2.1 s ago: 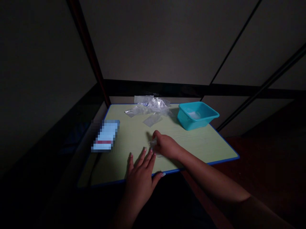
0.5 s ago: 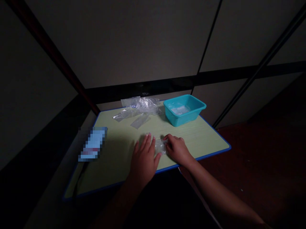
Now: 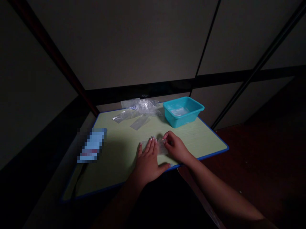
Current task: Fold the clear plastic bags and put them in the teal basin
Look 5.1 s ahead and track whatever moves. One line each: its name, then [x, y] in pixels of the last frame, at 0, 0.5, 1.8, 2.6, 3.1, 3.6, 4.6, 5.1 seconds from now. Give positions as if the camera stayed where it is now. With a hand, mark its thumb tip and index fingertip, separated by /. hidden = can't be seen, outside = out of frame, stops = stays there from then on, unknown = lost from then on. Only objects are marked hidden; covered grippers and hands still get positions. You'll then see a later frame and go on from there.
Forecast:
small folded clear plastic bag: [158, 147] [152, 142] [158, 147] [154, 147] [154, 149] [150, 145] stops
left hand: [170, 163]/[158, 142] [169, 163]/[155, 140] [165, 159]/[155, 143] [152, 153]/[156, 153] [151, 155]/[152, 150] [147, 149]/[143, 139] [147, 148]/[144, 137] [146, 147]/[147, 141]
right hand: [164, 142]/[163, 140] [152, 140]/[153, 136] [167, 144]/[159, 146] [163, 151]/[155, 147] [162, 149]/[160, 149] [155, 142]/[152, 139] [157, 143]/[155, 138] [157, 143]/[155, 138]

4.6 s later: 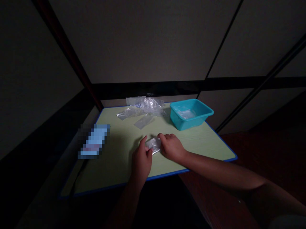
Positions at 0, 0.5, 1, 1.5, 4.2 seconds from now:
small folded clear plastic bag: [153, 145] [155, 146] [154, 144] [154, 145] [183, 120]
left hand: [150, 149]/[148, 137] [149, 148]/[151, 141] [170, 163]/[163, 145] [157, 158]/[152, 144] [178, 120]/[176, 121]
right hand: [161, 145]/[159, 139] [161, 145]/[159, 139] [158, 143]/[159, 140] [159, 144]/[157, 137] [191, 116]/[190, 115]

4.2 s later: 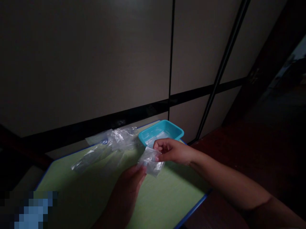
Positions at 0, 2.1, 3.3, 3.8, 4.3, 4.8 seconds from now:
small folded clear plastic bag: [151, 162] hidden [159, 144] stops
clear glove-shaped plastic bag: [115, 162] [115, 162] [114, 167] [113, 158] [108, 178] [114, 168]
left hand: [145, 163]/[148, 158] [116, 176]/[120, 174] [108, 175]/[106, 180] [98, 170]/[103, 173] [89, 166]/[100, 164] [90, 170]/[76, 165]

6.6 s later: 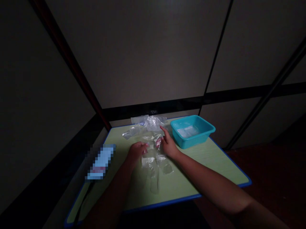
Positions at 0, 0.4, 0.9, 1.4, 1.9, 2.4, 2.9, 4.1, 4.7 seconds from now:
clear glove-shaped plastic bag: [153, 156] [148, 156] [147, 155] [153, 157] [146, 161] [153, 156] [151, 154] stops
left hand: [148, 143]/[145, 145] [143, 138]/[141, 147] [142, 143]/[139, 144] [147, 154]/[143, 153] [135, 143]/[133, 146] [157, 163]/[156, 147] [154, 165]/[149, 144] [152, 158]/[146, 143] [148, 152]/[148, 141]

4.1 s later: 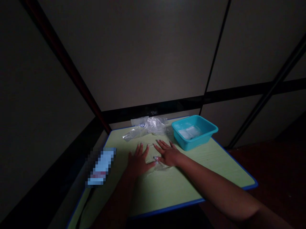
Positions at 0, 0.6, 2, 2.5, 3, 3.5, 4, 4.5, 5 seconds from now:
clear glove-shaped plastic bag: [151, 156] [152, 158] [150, 160] [141, 164] [148, 164] [151, 162] [150, 165] stops
left hand: [154, 161]/[147, 145] [150, 154]/[149, 143] [149, 190]/[146, 157] [165, 162]/[158, 150] [147, 168]/[141, 155] [155, 174]/[148, 158] [145, 176]/[140, 161] [133, 204]/[138, 189] [150, 183]/[146, 188]
right hand: [155, 159]/[154, 144] [158, 160]/[154, 143] [157, 163]/[154, 147] [158, 176]/[151, 150] [154, 158]/[153, 143] [158, 158]/[158, 146] [162, 170]/[159, 154] [170, 199]/[161, 176] [161, 210]/[154, 183]

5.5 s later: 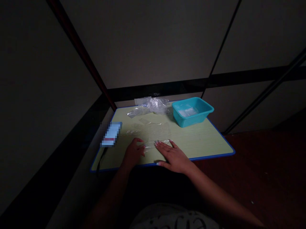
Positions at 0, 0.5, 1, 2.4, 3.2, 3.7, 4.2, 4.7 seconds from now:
left hand: [145, 147]/[143, 143] [144, 149]/[145, 149] [144, 147]/[145, 141] [161, 154]/[161, 139] [147, 150]/[147, 138] [145, 147]/[150, 140] [143, 143]/[143, 136] [151, 147]/[150, 137]
right hand: [157, 165]/[154, 145] [161, 166]/[157, 152] [167, 152]/[163, 143] [167, 140]/[163, 136] [167, 139]/[165, 133] [149, 154]/[148, 139] [158, 156]/[156, 142] [158, 157]/[158, 141]

